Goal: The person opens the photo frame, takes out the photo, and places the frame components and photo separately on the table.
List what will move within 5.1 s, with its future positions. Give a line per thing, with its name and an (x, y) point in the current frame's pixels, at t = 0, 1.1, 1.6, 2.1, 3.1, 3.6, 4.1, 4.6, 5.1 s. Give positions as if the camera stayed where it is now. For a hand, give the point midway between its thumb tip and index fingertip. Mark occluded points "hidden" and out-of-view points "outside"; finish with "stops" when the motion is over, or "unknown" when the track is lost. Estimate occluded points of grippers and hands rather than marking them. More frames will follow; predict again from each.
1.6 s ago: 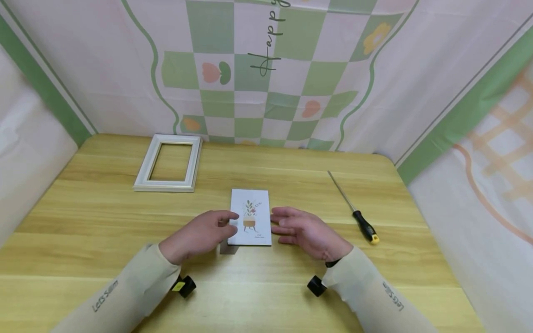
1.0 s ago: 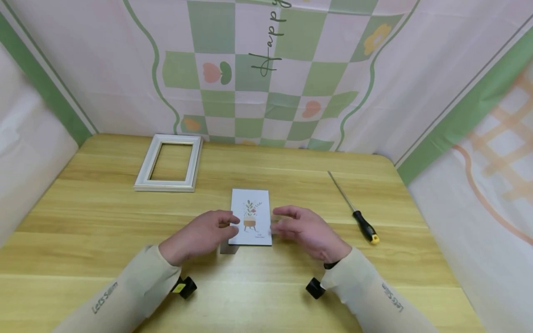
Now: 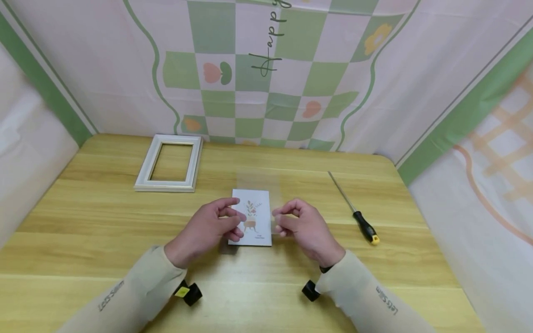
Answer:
clear plastic sheet: (256, 200) (257, 189) (294, 174) (301, 172) (299, 167) stops
left hand: (251, 209) (249, 213) (234, 213) (227, 207) (227, 211) (228, 211) (235, 214) (241, 220) (242, 223)
right hand: (290, 215) (295, 220) (322, 201) (329, 193) (327, 183) (323, 183) (300, 203) (288, 214) (287, 217)

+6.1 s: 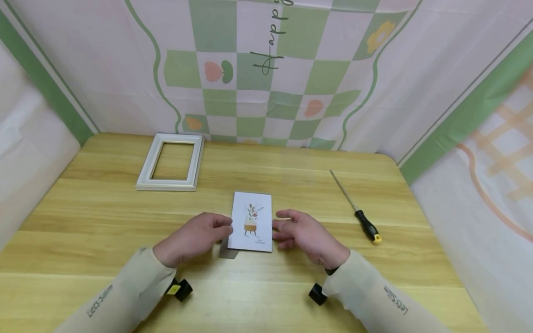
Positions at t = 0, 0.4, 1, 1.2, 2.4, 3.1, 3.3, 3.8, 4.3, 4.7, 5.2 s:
white photo card with plant illustration: (252, 221) (254, 221) (262, 218) (261, 215) (244, 205) (243, 204) (244, 205) (263, 185) (250, 167) (247, 161) (246, 162)
left hand: (244, 225) (245, 227) (248, 226) (248, 223) (238, 211) (234, 207) (229, 203) (221, 205) stops
right hand: (288, 218) (286, 222) (286, 221) (288, 219) (280, 227) (278, 237) (282, 234) (287, 205) (275, 185) (275, 179) unknown

